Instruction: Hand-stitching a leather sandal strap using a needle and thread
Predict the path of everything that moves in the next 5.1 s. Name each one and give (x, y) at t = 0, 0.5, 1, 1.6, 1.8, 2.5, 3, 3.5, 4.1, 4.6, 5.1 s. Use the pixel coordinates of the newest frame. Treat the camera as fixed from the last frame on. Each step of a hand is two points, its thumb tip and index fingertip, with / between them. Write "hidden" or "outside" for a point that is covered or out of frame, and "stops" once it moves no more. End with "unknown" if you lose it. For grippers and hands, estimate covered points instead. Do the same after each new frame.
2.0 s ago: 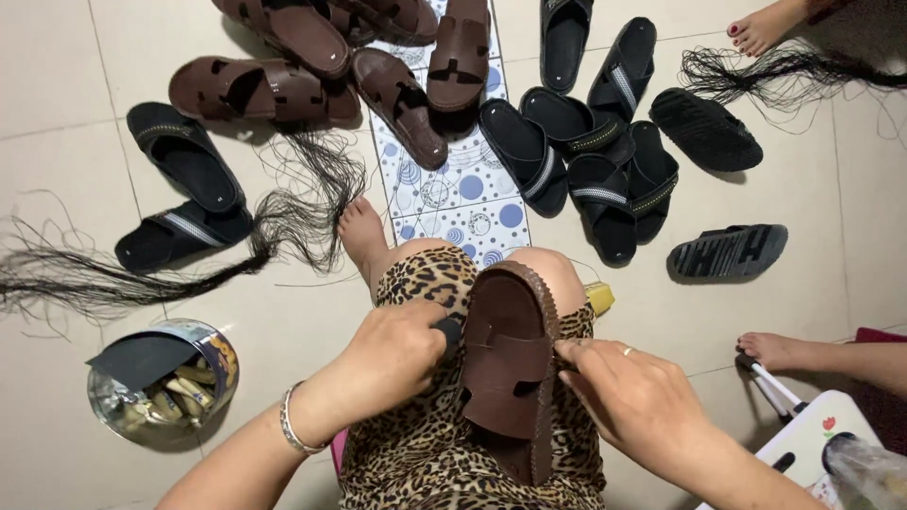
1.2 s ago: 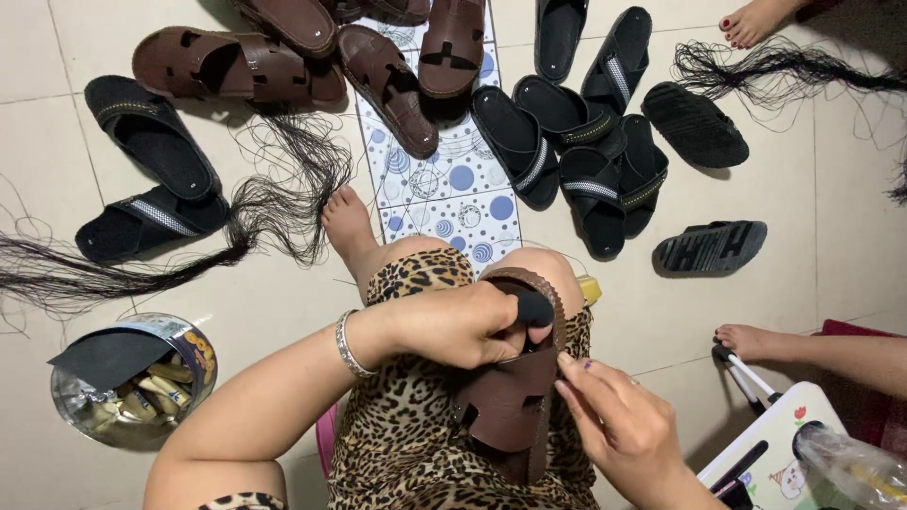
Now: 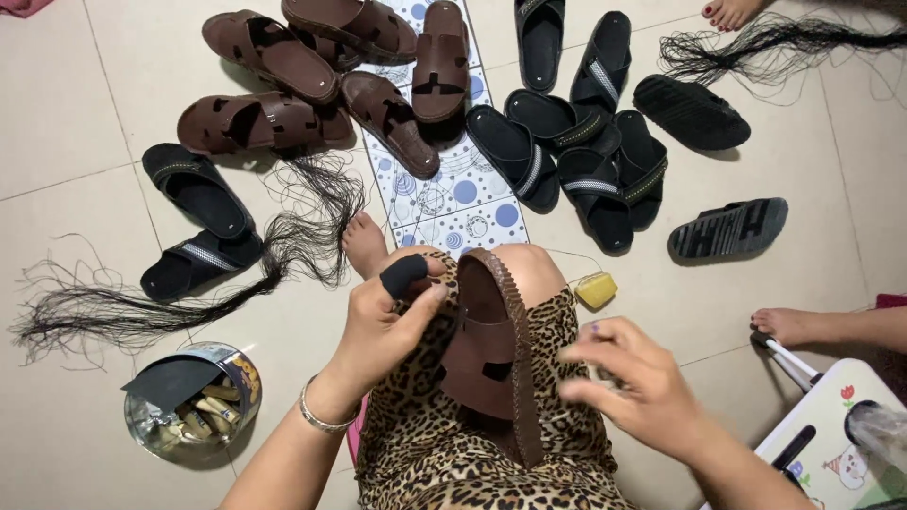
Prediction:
stitching awl needle: (602, 375) (545, 359) (578, 338) (622, 310) (627, 311) (528, 348) (541, 362) (634, 430) hidden hidden hidden
strand of dark thread: (482, 320) (483, 326) (483, 326) (478, 322) (482, 324) (496, 331) (506, 337) (500, 343) (493, 335) (498, 340) (477, 335)
left hand: (441, 286)/(442, 271) (446, 308)/(430, 311) (317, 226)/(348, 250) (283, 197)/(281, 215) (360, 267)/(319, 239) (496, 360)/(472, 353) (477, 325)/(482, 328) (464, 279)/(467, 278) (360, 255)/(366, 244) (453, 324)/(430, 332) (401, 215)/(413, 251)
right hand: (567, 401)/(566, 359) (556, 345)/(538, 322) (719, 294)/(728, 276) (606, 289)/(601, 298) (623, 320)/(612, 270) (528, 371)/(533, 344) (544, 376)/(542, 348) (627, 423)/(621, 414) (632, 314)/(649, 305) (609, 329)/(601, 296) (631, 347)/(614, 409)

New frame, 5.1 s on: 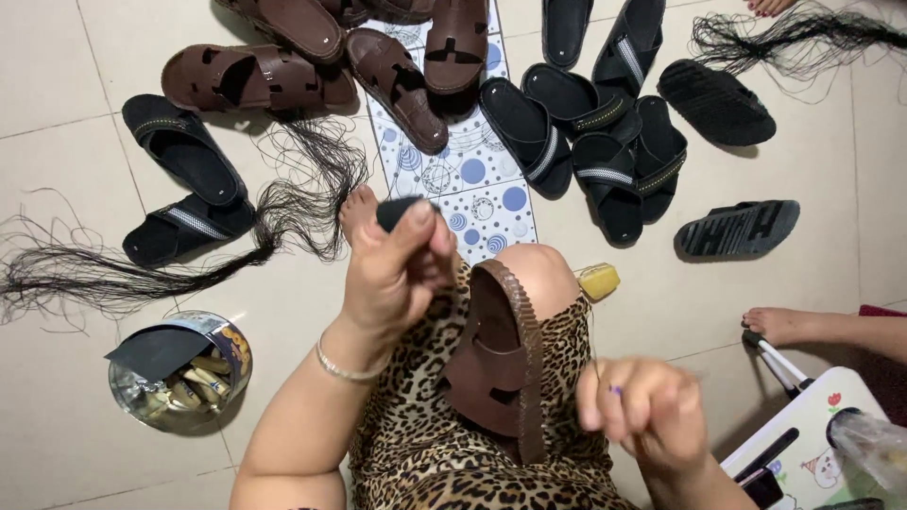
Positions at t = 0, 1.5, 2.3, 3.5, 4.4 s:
stitching awl needle: hidden (558, 357) (553, 365) (576, 359) hidden
strand of dark thread: (496, 348) (516, 337) hidden (501, 341) (476, 228)
left hand: (421, 212)/(431, 252) (523, 316)/(529, 276) (489, 351)/(490, 347) (454, 344)/(428, 339) (344, 135)/(398, 178)
right hand: (661, 373)/(631, 429) (556, 366)/(556, 332) (559, 380)/(554, 348) (566, 359)/(576, 346) (603, 378)/(580, 390)

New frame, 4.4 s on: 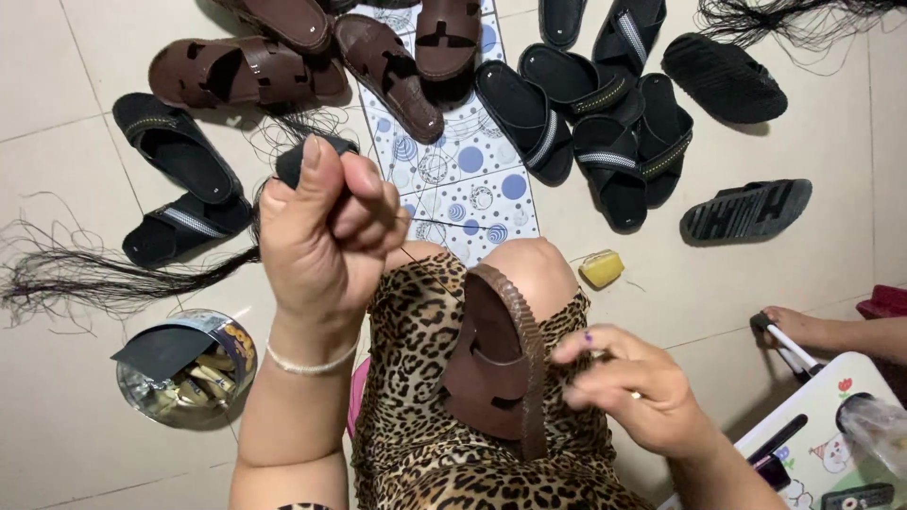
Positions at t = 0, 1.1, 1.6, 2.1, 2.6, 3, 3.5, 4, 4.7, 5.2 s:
stitching awl needle: hidden (542, 351) (555, 360) (566, 362) (576, 365) (530, 344) (557, 357) (566, 369) (593, 365) (591, 370)
strand of dark thread: (461, 234) (483, 324) (518, 354) (578, 374) (511, 353) (511, 344) (518, 348) (523, 354) (511, 344) (519, 338)
left hand: (313, 145)/(372, 188) (532, 376)/(499, 389) (480, 365)/(461, 355) (490, 348)/(486, 348) (442, 302)/(417, 292) (518, 373)/(458, 376) (463, 334)/(449, 350) (488, 347)/(484, 348) (463, 311)/(472, 298) (400, 295)/(406, 264)
right hand: (598, 383)/(576, 393) (574, 382)/(560, 346) (562, 380)/(563, 351) (633, 394)/(615, 339) (588, 388)/(580, 364) (554, 384)/(549, 361) (556, 377)/(564, 351) (570, 388)/(579, 331) (593, 350)/(582, 337) (844, 264)/(871, 254)

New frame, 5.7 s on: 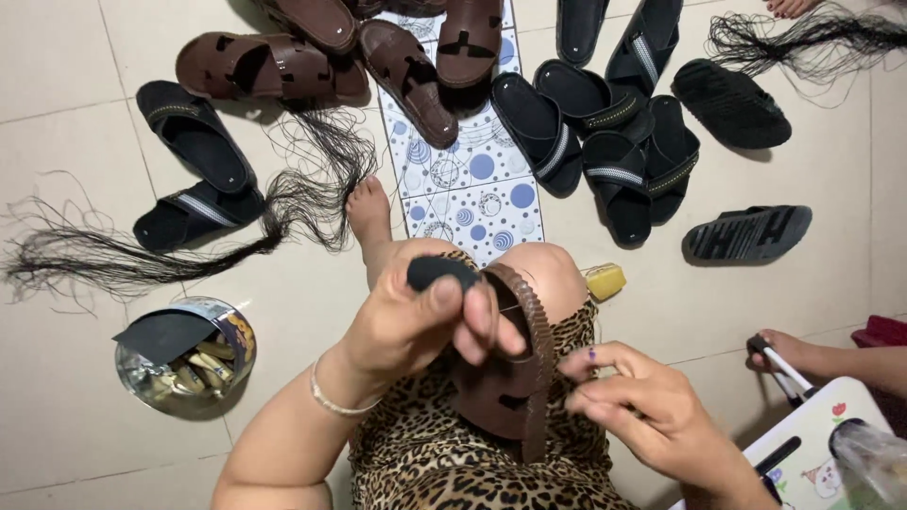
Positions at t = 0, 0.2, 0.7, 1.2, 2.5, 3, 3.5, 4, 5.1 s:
stitching awl needle: (598, 374) (601, 372) (608, 368) (568, 356) (572, 352) (677, 367) (638, 395) hidden (704, 324)
strand of dark thread: (513, 354) (504, 341) (509, 345) (513, 348) (532, 341) (586, 363) (528, 347) (520, 341) (513, 351)
left hand: (457, 293)/(485, 328) (449, 227)/(461, 265) (400, 255)/(396, 227) (528, 324)/(527, 280) (515, 330)/(524, 330) (490, 301)/(501, 278) (497, 335)/(503, 311) (468, 313)/(454, 310) (368, 217)/(347, 220)
right hand: (593, 404)/(572, 402) (629, 354)/(619, 399) (617, 385)/(600, 335) (604, 383)/(565, 349) (571, 365)/(578, 338) (658, 383)/(643, 341) (600, 393)/(597, 401) (695, 286)/(690, 284) (688, 311)/(697, 264)

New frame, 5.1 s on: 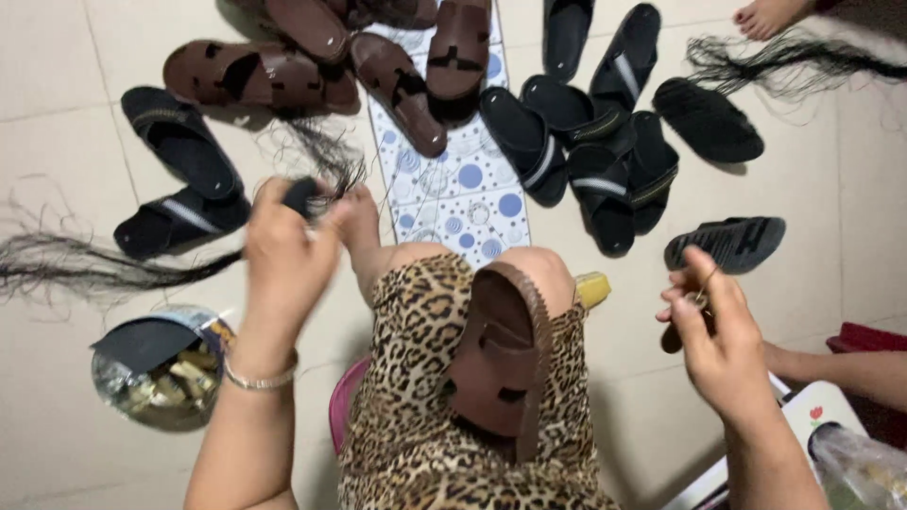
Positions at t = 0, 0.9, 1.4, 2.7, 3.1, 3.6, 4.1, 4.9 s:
stitching awl needle: (686, 315) (559, 337) (563, 344) (625, 369) (754, 355) (869, 342) (784, 341) (606, 340)
strand of dark thread: (503, 344) (523, 331) (528, 335) (514, 337) (520, 336) (506, 324) (554, 350) (504, 338)
left hand: (357, 212)/(336, 215) (517, 342)/(491, 344) (501, 343)/(492, 336) (502, 307)/(455, 306) (495, 319)/(449, 317) (296, 227)/(281, 218) (463, 354)/(506, 330) (360, 243)/(324, 235)
right hand: (671, 303)/(679, 257) (564, 357)/(560, 325) (566, 360)/(566, 330) (598, 369)/(606, 366) (593, 389)/(578, 385) outside (568, 372)/(550, 353) (617, 358)/(587, 316)

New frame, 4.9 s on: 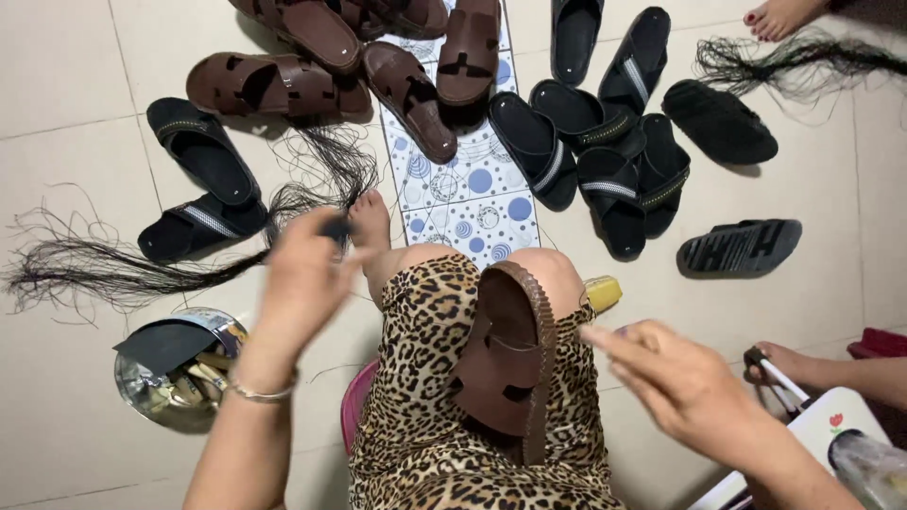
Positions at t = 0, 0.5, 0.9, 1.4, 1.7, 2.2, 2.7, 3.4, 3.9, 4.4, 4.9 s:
stitching awl needle: (612, 348) (595, 349) (566, 344) (570, 346) (703, 361) (657, 366) (574, 346) (621, 358) (673, 370) (588, 345) (575, 336)
strand of dark thread: (510, 346) (522, 337) (519, 337) (524, 337) (588, 346) (512, 332) (516, 334) (505, 347) (596, 360) (517, 340) (519, 333)
left hand: (371, 251)/(337, 243) (537, 316)/(542, 286) (512, 330)/(517, 270) (512, 332)/(516, 329) (512, 329)/(502, 318) (470, 307)/(477, 285) (475, 321)/(452, 325) (333, 144)/(385, 164) (569, 403)/(539, 352) (378, 248)/(361, 246) (537, 305)/(538, 283)
right hand: (623, 368)/(592, 324) (627, 371)/(572, 334) (567, 356)/(573, 336) (571, 352)/(572, 322) (692, 389)/(652, 332) (626, 375)/(615, 353) (591, 342)/(583, 326) (593, 371)/(578, 374) (641, 362)/(632, 361) (620, 375)/(576, 333) (635, 368)/(580, 331)

